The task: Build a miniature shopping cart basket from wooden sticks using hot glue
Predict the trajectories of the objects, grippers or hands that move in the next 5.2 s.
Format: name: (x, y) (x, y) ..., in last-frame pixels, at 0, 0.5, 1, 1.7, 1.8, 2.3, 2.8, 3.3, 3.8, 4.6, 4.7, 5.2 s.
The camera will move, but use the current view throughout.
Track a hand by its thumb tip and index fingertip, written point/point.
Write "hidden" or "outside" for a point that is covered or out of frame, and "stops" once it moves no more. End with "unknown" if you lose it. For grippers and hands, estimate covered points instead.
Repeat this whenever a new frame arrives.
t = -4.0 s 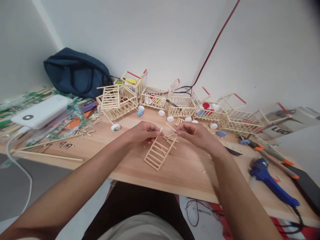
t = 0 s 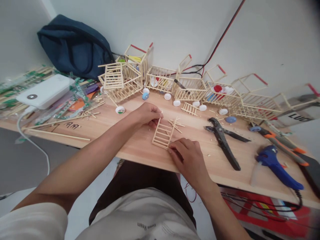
ladder-shaped wooden stick panel: (163, 134) (164, 135) (164, 136) (164, 136) (164, 136) (164, 136) (164, 136) (164, 137) (164, 137) (165, 135) (167, 133) (173, 122)
short wooden stick: (162, 147) (173, 118) (172, 119) (172, 118) (172, 118) (172, 118) (171, 119) (172, 120) (171, 120) (175, 117) (182, 112) (187, 119)
left hand: (164, 117)/(163, 119) (167, 120)/(164, 120) (166, 120)/(164, 119) (167, 120)/(164, 120) (166, 120)/(164, 120) (164, 119)/(164, 121) (164, 120)/(164, 123) (164, 121)/(164, 124) (164, 122)/(163, 125) (167, 119)/(165, 121) (168, 118)/(167, 118) (175, 105)/(170, 106)
right hand: (170, 150)/(169, 152) (182, 122)/(181, 125) (181, 123)/(180, 125) (181, 122)/(179, 125) (181, 122)/(179, 124) (181, 122)/(179, 124) (180, 123)/(178, 125) (179, 123)/(178, 126) (180, 124)/(178, 126) (183, 123)/(181, 125) (187, 120)/(186, 123) (197, 124)/(191, 123)

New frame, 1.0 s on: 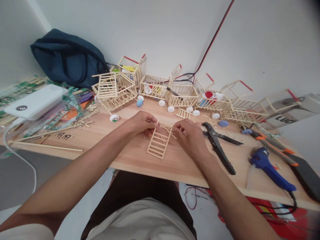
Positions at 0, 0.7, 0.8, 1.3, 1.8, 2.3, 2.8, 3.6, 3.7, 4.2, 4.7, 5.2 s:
ladder-shaped wooden stick panel: (159, 143) (159, 142) (159, 142) (159, 142) (159, 143) (160, 143) (159, 144) (160, 141) (162, 140) (167, 129) (176, 132) (182, 140)
short wooden stick: (166, 125) (166, 125) (166, 125) (166, 125) (166, 126) (166, 126) (166, 127) (169, 124) (175, 119) (181, 125) (190, 128) (190, 128)
left hand: (160, 127)/(159, 126) (162, 126)/(159, 127) (161, 126)/(159, 127) (159, 126)/(159, 127) (159, 126)/(159, 129) (159, 127)/(159, 131) (159, 128)/(159, 131) (162, 126)/(160, 128) (163, 124)/(162, 124) (168, 112)/(163, 113) (178, 116)/(172, 116) (192, 132)/(185, 131)
right hand: (176, 129)/(175, 131) (176, 128)/(174, 131) (175, 128)/(174, 130) (175, 128)/(174, 130) (175, 129)/(173, 131) (174, 129)/(173, 132) (175, 130)/(173, 132) (178, 129)/(176, 131) (181, 126)/(180, 129) (191, 130)/(186, 128) (194, 120)/(188, 125) (194, 122)/(194, 131)

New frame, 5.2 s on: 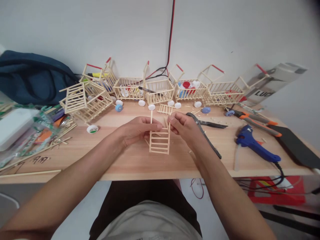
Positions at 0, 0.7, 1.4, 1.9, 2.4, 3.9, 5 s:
ladder-shaped wooden stick panel: (160, 138) (157, 139) (159, 138) (161, 138) (161, 139) (153, 133) (149, 137)
blue hot glue gun: (251, 142) (251, 142) (251, 142) (251, 142) (251, 142) (273, 130) (186, 137)
left hand: (165, 128)/(162, 128) (164, 132)/(158, 131) (161, 127)/(149, 129) (162, 129)/(150, 131) (162, 129)/(151, 131) (152, 122)/(141, 125) (147, 125)/(141, 128)
right hand: (169, 117)/(172, 125) (166, 118)/(170, 127) (167, 117)/(172, 126) (167, 119)/(172, 127) (167, 119)/(172, 127) (257, 139)/(253, 140) (181, 148)/(180, 144)

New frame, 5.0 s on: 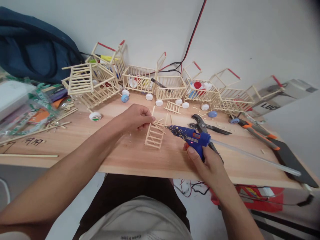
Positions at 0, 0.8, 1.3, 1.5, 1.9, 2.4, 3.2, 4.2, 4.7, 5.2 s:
ladder-shaped wooden stick panel: (155, 133) (156, 134) (156, 134) (156, 135) (156, 134) (156, 134) (157, 135) (161, 135) (161, 130) (161, 128)
blue hot glue gun: (194, 138) (193, 138) (192, 138) (193, 137) (193, 138) (193, 138) (201, 134) (210, 134) hidden (257, 145)
left hand: (155, 120)/(149, 122) (155, 122)/(150, 124) (156, 123)/(149, 125) (156, 123)/(149, 125) (156, 123)/(149, 124) (156, 123)/(149, 125) (156, 123)/(150, 125) (163, 124)/(152, 124) (159, 119)/(151, 121) (160, 117)/(151, 118)
right hand: (189, 149)/(185, 145) (188, 149)/(186, 142) (189, 149)/(186, 140) (188, 148)/(186, 140) (188, 149)/(186, 141) (188, 148)/(186, 144) (195, 146)/(193, 151) (200, 145)/(197, 151) (216, 145)/(204, 139) (244, 151)/(246, 144)

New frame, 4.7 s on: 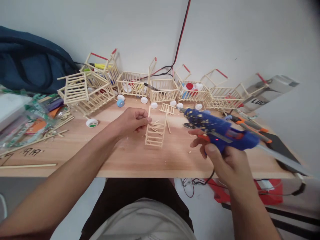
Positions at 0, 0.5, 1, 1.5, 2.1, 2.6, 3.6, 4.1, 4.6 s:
ladder-shaped wooden stick panel: (156, 132) (156, 130) (156, 129) (157, 123) (156, 125) (156, 125) (155, 128) (154, 126) (150, 125)
blue hot glue gun: (220, 132) (242, 140) (240, 146) stops
left hand: (154, 121)/(146, 124) (154, 120)/(146, 121) (154, 118)/(146, 120) (155, 114)/(146, 117) (155, 115)/(146, 119) (153, 115)/(147, 120) (155, 118)/(147, 122) (154, 116)/(146, 119) (149, 113)/(146, 116)
right hand: (207, 143)/(196, 137) (238, 146)/(239, 140) (247, 152)/(249, 145) (178, 123)/(172, 123) (168, 122)/(168, 125) (167, 124)/(167, 128) (166, 126)/(165, 130) (166, 124)/(163, 127) (174, 121)/(172, 124)

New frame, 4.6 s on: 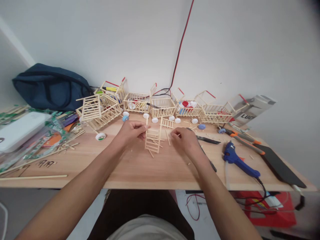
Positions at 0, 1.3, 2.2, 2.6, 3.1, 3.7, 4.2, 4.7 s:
ladder-shaped wooden stick panel: (153, 139) (152, 146) (151, 146) (151, 148) (152, 150) stops
short wooden stick: (167, 137) (165, 128) (162, 127) (166, 126) (162, 128) (161, 129) (159, 130) (159, 131)
right hand: (174, 134)/(172, 137) (169, 132)/(167, 132) (165, 131)/(166, 133) (172, 128)/(171, 130) (167, 131)/(165, 131) (167, 131)/(166, 132) (165, 131)/(164, 133) (164, 131)/(163, 134)

